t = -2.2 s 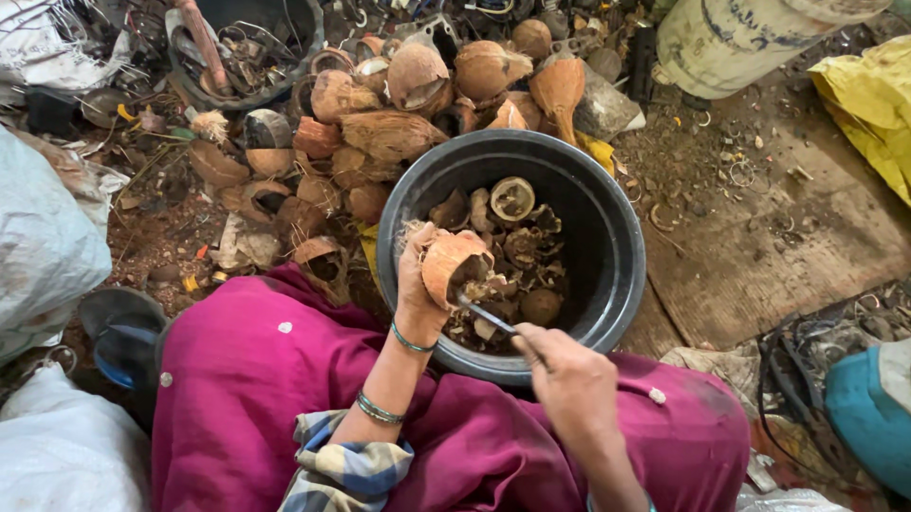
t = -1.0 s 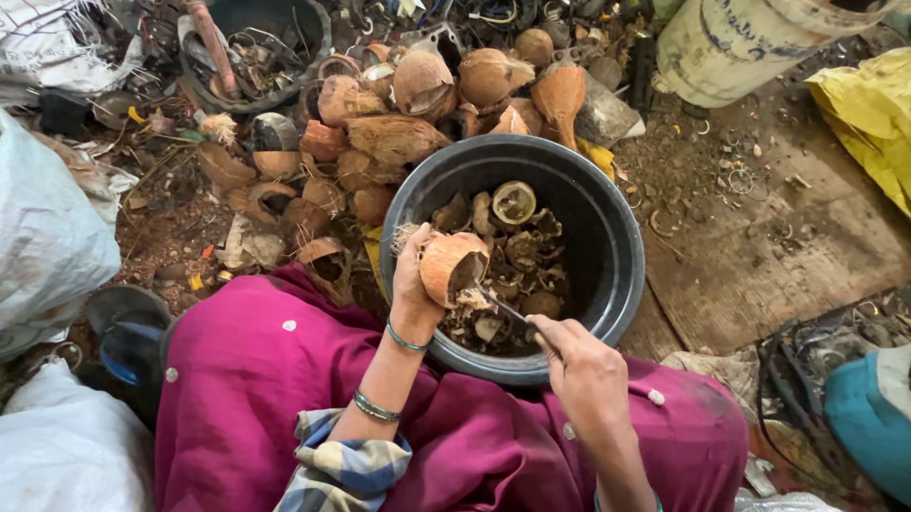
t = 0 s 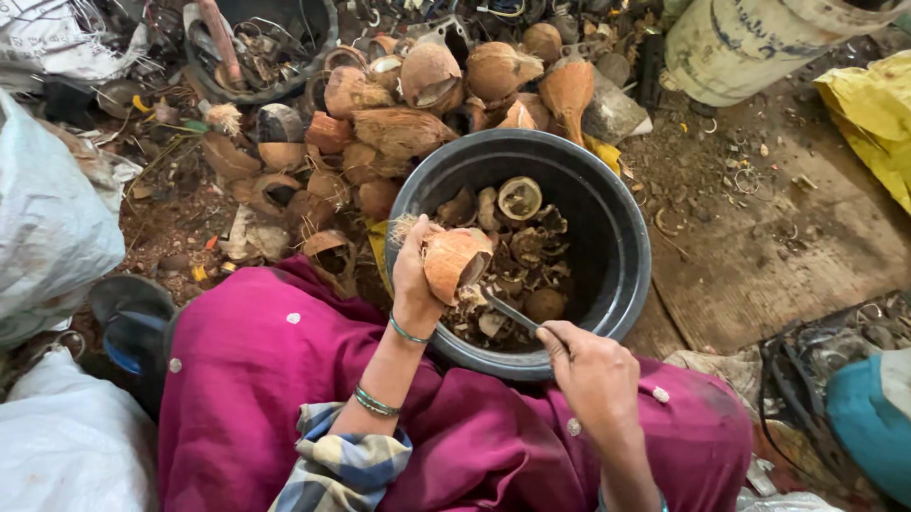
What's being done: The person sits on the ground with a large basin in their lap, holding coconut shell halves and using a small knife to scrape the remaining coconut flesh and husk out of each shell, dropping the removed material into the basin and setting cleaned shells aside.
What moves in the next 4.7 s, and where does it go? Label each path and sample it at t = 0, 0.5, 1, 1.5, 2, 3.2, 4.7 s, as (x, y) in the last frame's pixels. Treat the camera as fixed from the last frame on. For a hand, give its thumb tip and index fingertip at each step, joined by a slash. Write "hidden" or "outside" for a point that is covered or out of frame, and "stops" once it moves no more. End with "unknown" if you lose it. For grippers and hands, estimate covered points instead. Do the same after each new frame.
orange-brown coconut shell with husk tuft: (454, 262) (474, 276) (475, 273) (458, 267) (480, 278) (467, 287) (462, 284)
small metal knife: (521, 319) (513, 331) (540, 313) (506, 327) (513, 323) (490, 338) (492, 343)
left hand: (423, 218)/(442, 230) (449, 221)/(463, 234) (449, 219)/(462, 229) (431, 220)/(450, 233) (459, 228)/(463, 236) (453, 238)/(471, 250) (457, 235)/(482, 251)
right hand: (542, 330)/(547, 325) (520, 336)/(529, 337) (555, 325)/(562, 332) (521, 336)/(526, 329) (524, 331)/(529, 333) (510, 361)/(501, 352) (528, 374)/(506, 344)

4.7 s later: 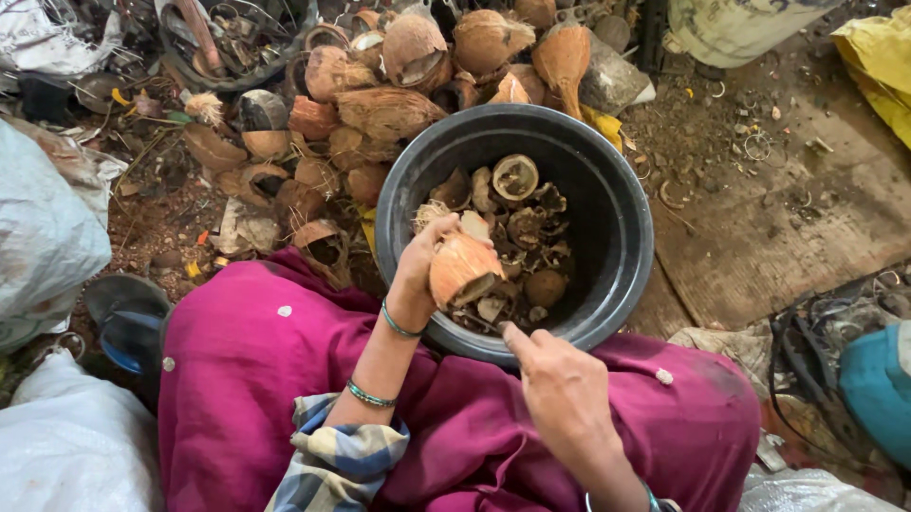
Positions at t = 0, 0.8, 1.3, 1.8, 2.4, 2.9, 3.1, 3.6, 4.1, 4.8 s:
orange-brown coconut shell with husk tuft: (461, 267) (465, 241) (482, 248) (468, 257) (476, 276) (483, 253) (461, 245) (461, 266) (453, 256) (453, 245)
small metal knife: (492, 327) (478, 276) (525, 280) (491, 318) (490, 317) (503, 295) (509, 292) (505, 325) (461, 302) (476, 293)
left hand: (454, 218)/(480, 233) (426, 205)/(445, 207) (458, 214)/(478, 213) (449, 218)/(479, 222) (465, 223)/(477, 223) (444, 210)/(447, 209) (432, 206)/(466, 211) (442, 213)/(467, 229) (436, 212)/(473, 225) (396, 221)/(424, 221)
right hand: (530, 358)/(507, 328) (497, 317)/(488, 284) (547, 304)/(545, 290) (514, 342)/(513, 321) (513, 348)/(504, 341) (524, 316)/(514, 309) (533, 310)/(531, 298) (536, 347)/(522, 326) (496, 344)/(484, 305) (486, 314)/(480, 302)

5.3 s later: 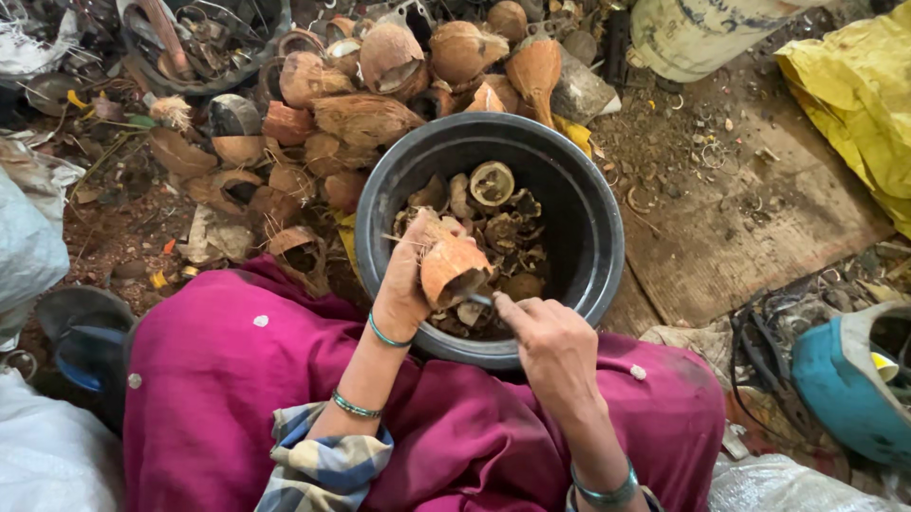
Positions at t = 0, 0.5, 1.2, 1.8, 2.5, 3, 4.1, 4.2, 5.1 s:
orange-brown coconut shell with husk tuft: (453, 269) (423, 280) (417, 265) (413, 268) (433, 271) (432, 248) (432, 281) (431, 278) (420, 259)
small metal knife: (484, 302) (464, 335) (423, 309) (456, 310) (458, 316) (491, 278) (452, 319) (451, 312) (510, 253)
left hand: (421, 210)/(455, 229) (411, 223)/(427, 240) (388, 227)/(420, 231) (392, 221)/(413, 230) (406, 230)/(427, 238) (384, 214)/(413, 213) (400, 222)/(418, 229) (394, 223)/(406, 232) (386, 222)/(412, 226)
right hand: (520, 325)/(499, 297) (483, 364)/(477, 338) (443, 333)/(445, 314) (475, 324)/(481, 315) (472, 331)/(481, 333) (509, 298)/(514, 289) (480, 349)/(473, 321) (474, 343)/(470, 316) (518, 284)/(520, 274)

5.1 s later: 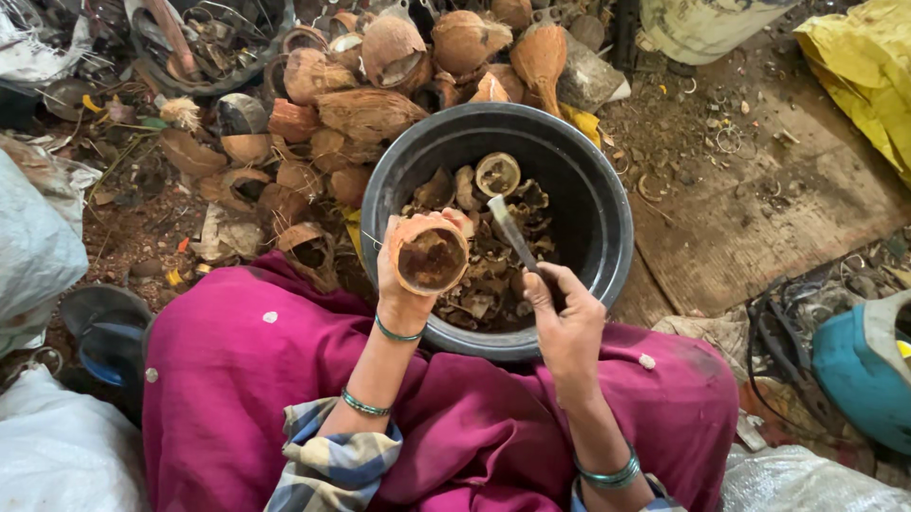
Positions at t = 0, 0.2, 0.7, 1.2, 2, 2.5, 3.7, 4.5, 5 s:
orange-brown coconut shell with husk tuft: (428, 253) (443, 269) (480, 283) (449, 276) (446, 268) (450, 257) (432, 273) (435, 256) (435, 265)
small metal knife: (518, 245) (491, 263) (505, 269) (495, 325) (468, 311) (464, 297) (457, 324) (447, 303) (452, 308)
left hand: (394, 216)/(419, 220) (407, 216)/(436, 224) (451, 223)/(474, 226) (438, 217)/(452, 235) (429, 226)/(457, 230) (415, 225)/(457, 220) (414, 241)/(437, 225) (411, 225)/(435, 223) (407, 224)/(436, 228)
right hand: (526, 276)/(528, 266) (479, 299)/(490, 271) (509, 279)/(513, 257) (538, 342)/(529, 322) (488, 341)/(477, 309) (476, 308)/(478, 300) (482, 349)/(472, 319) (470, 324)/(467, 321) (474, 332)/(468, 310)

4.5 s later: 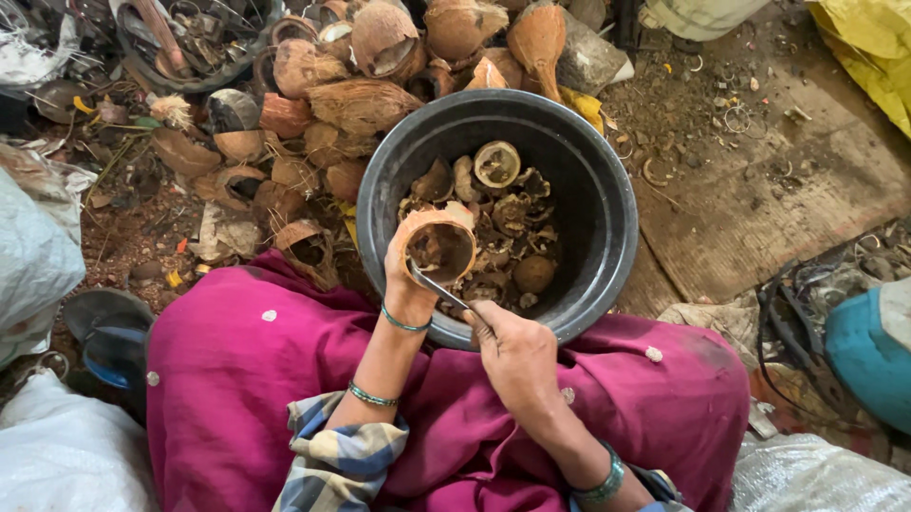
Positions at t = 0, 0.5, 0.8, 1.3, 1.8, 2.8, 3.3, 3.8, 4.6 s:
small metal knife: (448, 296) (454, 301) (475, 290) (484, 309) (451, 299) (471, 312) (458, 319) (450, 310) (485, 268)
left hand: (411, 217)/(435, 215) (407, 216)/(436, 219) (413, 220)/(447, 215) (420, 216)/(451, 224) (417, 225)/(444, 226) (400, 210)/(415, 218) (401, 209)/(417, 218) (391, 212)/(410, 219) (380, 207)/(405, 208)
right hand: (472, 317)/(470, 313) (477, 324)/(470, 303) (490, 301)/(486, 296) (516, 326)/(499, 302) (472, 318)/(470, 301) (491, 327)/(497, 314) (480, 333)/(482, 323) (466, 328)/(474, 328) (499, 286)/(502, 285)

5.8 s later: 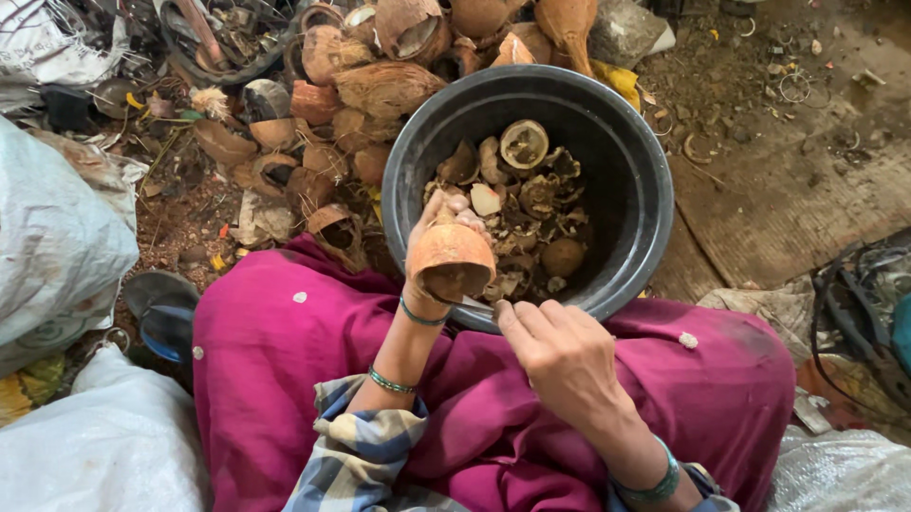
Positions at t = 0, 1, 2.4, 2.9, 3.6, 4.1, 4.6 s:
orange-brown coconut shell with husk tuft: (451, 260) (460, 255) (475, 242) (484, 247) (465, 264) (469, 268) (476, 253)
small metal knife: (481, 306) (497, 296) (510, 277) (517, 292) (498, 313) (494, 313) (498, 301)
left hand: (438, 196)/(453, 210) (444, 198)/(458, 213) (438, 196)/(464, 200) (429, 188)/(473, 179) (438, 196)/(457, 216) (443, 195)/(463, 219) (444, 196)/(465, 212)
right hand: (516, 332)/(505, 304) (533, 320)/(514, 294) (529, 291)/(529, 277) (534, 304)/(530, 289) (520, 329)/(529, 316) (514, 330)/(522, 323) (518, 319)/(526, 315)

